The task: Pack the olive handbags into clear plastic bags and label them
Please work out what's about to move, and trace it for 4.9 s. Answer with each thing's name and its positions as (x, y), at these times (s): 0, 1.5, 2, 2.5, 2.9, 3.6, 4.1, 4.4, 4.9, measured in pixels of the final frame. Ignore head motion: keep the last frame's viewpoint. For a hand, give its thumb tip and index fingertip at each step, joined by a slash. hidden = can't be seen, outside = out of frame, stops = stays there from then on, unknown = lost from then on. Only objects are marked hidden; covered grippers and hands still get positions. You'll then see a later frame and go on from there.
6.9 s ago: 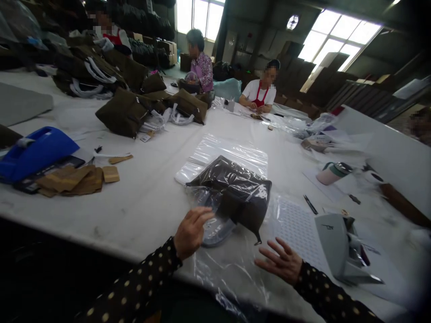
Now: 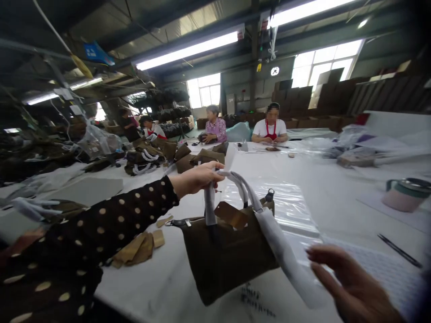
olive handbag with barcode tag: (229, 251) outside outside (273, 291) (284, 315) (274, 291) (272, 289) (277, 293) (270, 285)
left hand: (226, 180)/(226, 171) outside/(295, 319) (220, 297)/(214, 263) (240, 306)/(228, 271) (243, 311)/(234, 285) (279, 287)/(273, 261) (276, 287)/(274, 262) (260, 283)/(265, 267) (251, 231)/(248, 227)

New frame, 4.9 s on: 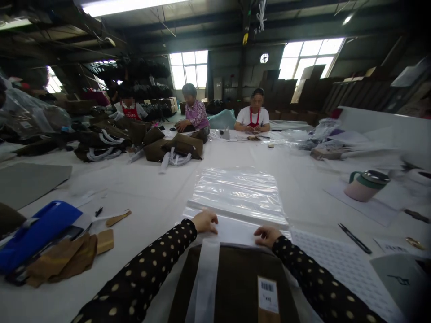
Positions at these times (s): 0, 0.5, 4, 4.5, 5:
olive handbag with barcode tag: (234, 287) (234, 287) outside outside outside
clear plastic bag: (236, 211) (237, 224) outside outside outside
left hand: (218, 229)/(215, 224) (220, 226)/(215, 224) outside (15, 230)/(71, 205) (58, 235)/(74, 231)

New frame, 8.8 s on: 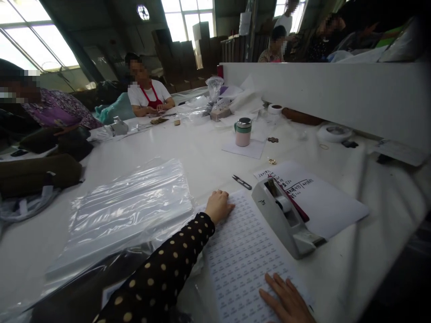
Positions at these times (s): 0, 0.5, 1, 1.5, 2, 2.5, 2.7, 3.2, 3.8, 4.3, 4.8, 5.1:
sheet of small labels: (246, 260) (246, 260) (245, 265) (240, 264) (250, 269) (251, 285) (251, 286) (252, 286) stops
left hand: (234, 207)/(230, 199) (232, 206)/(226, 196) (234, 217)/(231, 208) (238, 213)/(236, 212) (252, 211)/(250, 203) (260, 255)/(257, 252) (255, 252)/(259, 257) (252, 248)/(255, 249) (255, 250)/(251, 248) (248, 251)/(253, 247) (251, 246)/(256, 245) (249, 244)/(253, 239)

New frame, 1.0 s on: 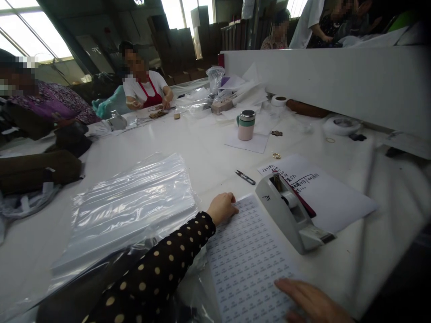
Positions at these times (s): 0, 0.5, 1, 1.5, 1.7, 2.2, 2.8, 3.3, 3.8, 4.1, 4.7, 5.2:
sheet of small labels: (249, 260) (246, 260) (257, 265) (257, 281) (257, 283) (258, 282) (260, 285) (261, 285) (260, 284) (260, 284) (252, 286) (252, 286)
left hand: (238, 212)/(235, 203) (243, 209)/(240, 207) (259, 208)/(256, 199) (268, 253)/(265, 249) (263, 250)/(266, 255) (260, 245)/(262, 246) (262, 248)/(259, 245) (255, 248)/(260, 244) (258, 243)/(263, 242) (256, 242)/(260, 237) (250, 223)/(253, 212) (253, 232)/(253, 207)

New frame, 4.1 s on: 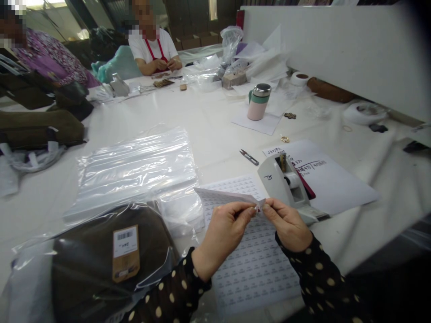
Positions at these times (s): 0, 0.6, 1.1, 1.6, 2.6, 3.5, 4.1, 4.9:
clear plastic bag: (104, 269) (104, 269) (104, 269) (104, 269) (104, 269) (104, 269) outside (126, 290)
sheet of small labels: (249, 247) (242, 248) (242, 248) (243, 249) (237, 238) stops
small sticker label: hidden hidden hidden (255, 196) (293, 185) hidden outside (39, 267)
left hand: (253, 210)/(257, 206) (249, 193)/(253, 185) (251, 201)/(254, 180) (250, 196)/(259, 175) (242, 176)/(248, 164) unknown
right hand: (263, 206)/(258, 210) (259, 202)/(257, 194) (256, 200)/(253, 194) (259, 198)/(257, 195) (297, 189)/(293, 184) unknown

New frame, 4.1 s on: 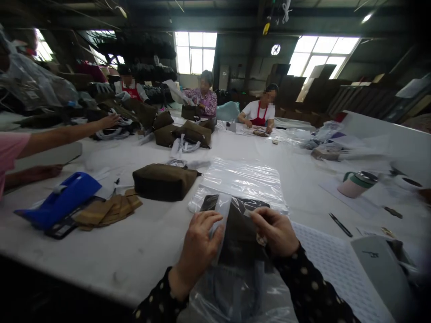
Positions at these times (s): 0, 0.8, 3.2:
olive handbag with barcode tag: (237, 235) (237, 235) (248, 243)
clear plastic bag: (239, 265) (237, 252) (220, 203)
small sticker label: (248, 213) (213, 202) hidden
left hand: (223, 228)/(226, 218) (213, 218)/(216, 208) unknown
right hand: (249, 217)/(250, 222) (216, 202)/(217, 205) (393, 231)/(362, 225)

